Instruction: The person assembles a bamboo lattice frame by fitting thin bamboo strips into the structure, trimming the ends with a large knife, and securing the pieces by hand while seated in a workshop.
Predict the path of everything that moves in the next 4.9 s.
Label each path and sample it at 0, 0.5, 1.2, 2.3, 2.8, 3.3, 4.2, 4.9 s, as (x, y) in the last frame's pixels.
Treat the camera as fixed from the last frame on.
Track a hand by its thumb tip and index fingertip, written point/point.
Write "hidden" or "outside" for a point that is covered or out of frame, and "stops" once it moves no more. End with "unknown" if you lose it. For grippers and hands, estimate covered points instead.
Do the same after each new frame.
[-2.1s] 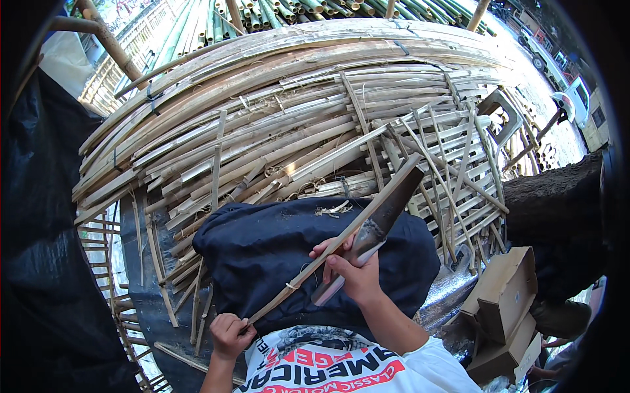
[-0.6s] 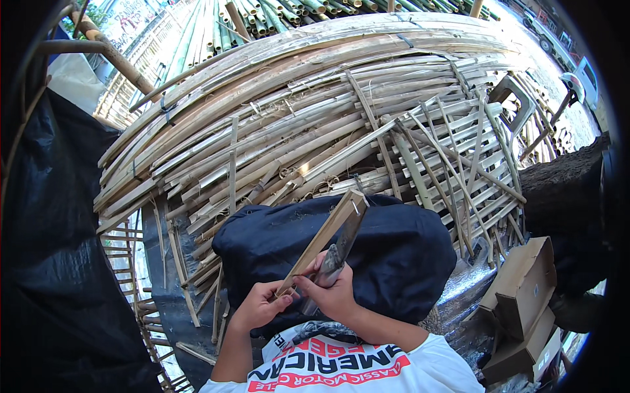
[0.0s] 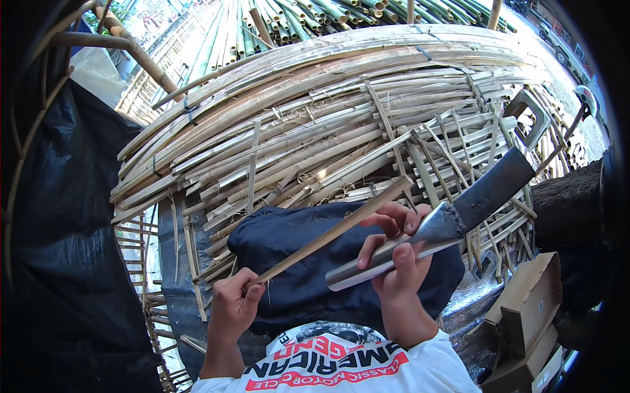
large knife with metal handle: (445, 222) (451, 254) (407, 287) (388, 281) (356, 262) (370, 246) (442, 222) (490, 235)
thin bamboo strip: (330, 234) (312, 269) (296, 292) (290, 284) (273, 272) (286, 261) (384, 138) (471, 153)
left hand: (267, 284)/(257, 289) (265, 276)/(252, 274) (273, 280)/(252, 272) (280, 269)/(263, 270) (271, 267)/(259, 269) (274, 267)/(264, 270) (391, 116)/(396, 131) (373, 170)/(358, 148)
right hand: (392, 248)/(407, 224) (374, 299)/(406, 257) (340, 341)/(362, 293) (314, 328)/(342, 288) (279, 306)/(313, 271) (300, 282)/(334, 255) (408, 229)/(422, 225) (474, 235)/(482, 234)

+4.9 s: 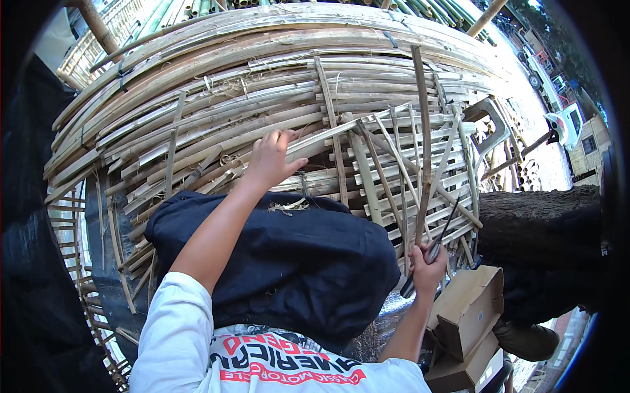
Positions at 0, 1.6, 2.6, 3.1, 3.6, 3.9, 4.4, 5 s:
large knife with metal handle: (434, 249) (399, 246) (398, 247) (400, 247) (403, 247) (402, 249) (398, 251) (395, 243)
thin bamboo strip: (426, 157) (367, 180) stops
left hand: (307, 160)/(293, 133) (357, 137)/(327, 117) (359, 144)/(321, 137) (361, 142)/(318, 128) stops
right hand: (416, 246)/(425, 246) (390, 256)/(399, 261) (387, 257)/(395, 259) (388, 257)/(398, 261) (393, 256)/(402, 259) (391, 257)/(401, 258) (392, 258)/(400, 257) (389, 254)/(398, 249)

